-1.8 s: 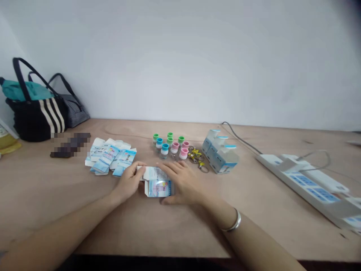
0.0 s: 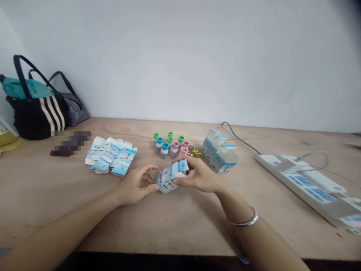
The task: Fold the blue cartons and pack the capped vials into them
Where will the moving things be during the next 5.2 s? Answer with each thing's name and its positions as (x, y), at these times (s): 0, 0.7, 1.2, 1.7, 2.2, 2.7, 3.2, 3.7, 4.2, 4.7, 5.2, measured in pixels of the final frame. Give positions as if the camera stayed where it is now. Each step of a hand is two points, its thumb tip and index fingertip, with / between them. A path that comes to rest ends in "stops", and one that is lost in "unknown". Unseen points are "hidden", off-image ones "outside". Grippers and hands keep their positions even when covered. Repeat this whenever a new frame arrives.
blue and white carton: (172, 176) (226, 164) (229, 167) stops
blue and white carton: (124, 161) (124, 156) (147, 166) (159, 173) (161, 176) (161, 179) (151, 161) (144, 141) stops
blue and white carton: hidden hidden hidden hidden hidden hidden hidden hidden (109, 153) (113, 156) (155, 185)
left hand: (157, 185)/(159, 166) (119, 165)/(135, 161) (138, 159)/(140, 160) (142, 172)/(147, 163) (144, 177)/(147, 167) (149, 172)/(149, 168) (143, 171)/(145, 157) (143, 148)/(142, 137) (117, 156)/(121, 145) (105, 145)/(115, 133) (147, 166)/(156, 165)
right hand: (176, 178)/(174, 162) (210, 150)/(225, 144) (159, 186)/(160, 154) (163, 183)/(159, 164) (162, 184)/(158, 167) (161, 189)/(154, 168) (170, 163)/(167, 156) (167, 168)/(165, 164) (165, 171)/(164, 164) (165, 171)/(163, 163) (160, 196)/(153, 168)

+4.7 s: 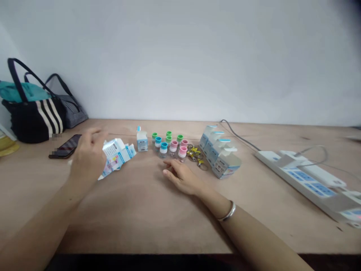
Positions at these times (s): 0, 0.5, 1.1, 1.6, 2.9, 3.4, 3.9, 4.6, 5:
blue and white carton: (112, 157) (155, 185) (159, 177) (161, 177) (145, 156) (140, 149) stops
blue and white carton: hidden (118, 155) (118, 155) (118, 155) (118, 155) (117, 153) (117, 148) (160, 173) (161, 177)
left hand: (103, 147)/(113, 133) (147, 166)/(155, 165) (154, 187)/(158, 170) (148, 181)/(150, 176) (142, 167)/(143, 153) (134, 161)/(128, 145) (115, 153)/(124, 138) (144, 167)/(150, 161) (148, 172)/(152, 170)
right hand: (164, 171)/(162, 163) (160, 195)/(152, 168) (160, 187)/(163, 173) (159, 185)/(164, 174) (164, 173)/(165, 155) (162, 178)/(162, 161) (162, 178)/(162, 163) (167, 184)/(166, 152) (164, 187)/(157, 167)

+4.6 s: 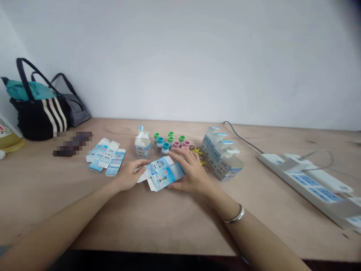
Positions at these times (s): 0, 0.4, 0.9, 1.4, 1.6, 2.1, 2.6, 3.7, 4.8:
blue and white carton: (162, 173) (163, 177) (163, 179) (163, 180) (159, 177) (140, 155) stops
blue and white carton: (115, 161) (115, 161) (115, 161) (115, 161) (115, 161) (114, 161) (114, 162) (154, 186) (167, 180)
left hand: (146, 167)/(151, 161) (150, 172)/(154, 170) (149, 177)/(151, 168) (156, 187)/(158, 168) (147, 187)/(154, 169) (138, 168)/(136, 158) (119, 158)/(117, 148) (158, 172)/(157, 167) (154, 183)/(154, 178)
right hand: (169, 184)/(168, 153) (166, 188)/(159, 168) (164, 186)/(159, 168) (161, 190)/(156, 170) (162, 185)/(161, 166) (165, 178)/(162, 168) (164, 180)/(162, 170) (165, 197)/(160, 163) (166, 191)/(162, 174)

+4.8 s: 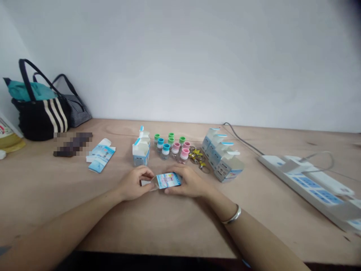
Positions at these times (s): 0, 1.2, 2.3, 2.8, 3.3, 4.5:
blue and white carton: (168, 181) (165, 180) (148, 179) (125, 153) (129, 151) (129, 151)
blue and white carton: (102, 157) (102, 157) (102, 157) (102, 157) hidden (170, 183)
left hand: (154, 184)/(155, 179) (154, 184)/(156, 175) (137, 190)/(145, 175) (128, 165)/(128, 157) unknown
right hand: (166, 192)/(163, 175) (160, 191)/(167, 179) (163, 198)/(160, 164) (162, 197)/(158, 167) (162, 195)/(159, 167) (170, 200)/(168, 180)

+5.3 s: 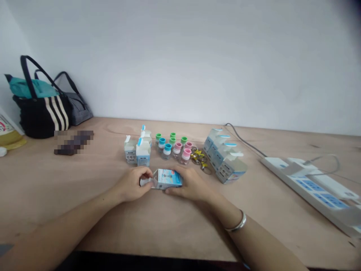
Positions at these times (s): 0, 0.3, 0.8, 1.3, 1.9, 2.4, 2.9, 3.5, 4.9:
blue and white carton: (143, 156) (143, 156) (143, 156) (143, 156) (143, 156) (143, 156) (143, 156) (144, 158) (160, 175)
blue and white carton: (168, 178) (167, 180) (167, 180) (165, 186) (124, 167) (131, 156) stops
left hand: (151, 182)/(154, 177) (153, 180)/(154, 176) (155, 176)/(154, 169) (158, 196)/(163, 174) (115, 178)/(120, 165) (129, 166)/(122, 158) (157, 203)/(166, 180) (144, 161)/(151, 149) (155, 181)/(151, 170)
right hand: (169, 191)/(165, 171) (167, 192)/(164, 173) (167, 193)/(163, 172) (164, 198)/(162, 174) (167, 184)/(169, 176) (167, 185)/(168, 178) (166, 184)/(163, 168) (166, 184)/(163, 170) (171, 150)/(166, 147)

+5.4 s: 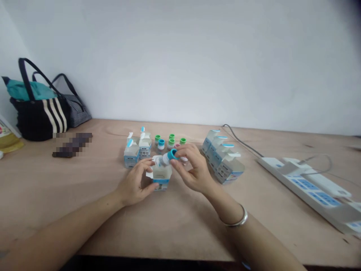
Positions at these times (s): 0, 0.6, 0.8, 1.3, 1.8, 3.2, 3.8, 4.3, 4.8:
blue and white carton: (161, 177) (161, 178) (162, 178) (162, 178) (161, 180) (162, 179) (118, 190) (116, 150) (116, 150)
blue and white carton: (131, 157) (131, 157) (131, 157) (131, 157) (131, 157) (131, 157) (131, 157) (131, 157) (150, 167)
blue-capped vial: (169, 157) (159, 173) (159, 173) (159, 173) (159, 173) hidden hidden hidden hidden
yellow charm keyring: hidden hidden (201, 164) (196, 151) (164, 168) hidden hidden hidden hidden
left hand: (155, 182)/(151, 171) (156, 183)/(159, 169) (156, 183)/(158, 171) (156, 182)/(157, 171) (156, 183)/(158, 172) (156, 183)/(156, 168) (114, 186)/(118, 172) (123, 154)/(120, 136) (137, 167)/(142, 170)
right hand: (175, 159)/(176, 158) (183, 153)/(183, 155) (199, 158)/(200, 159) (196, 149)/(198, 153) (165, 173)/(167, 175) (165, 176)/(165, 174) (169, 170)/(169, 169) (166, 178)/(165, 174) (163, 177)/(165, 164)

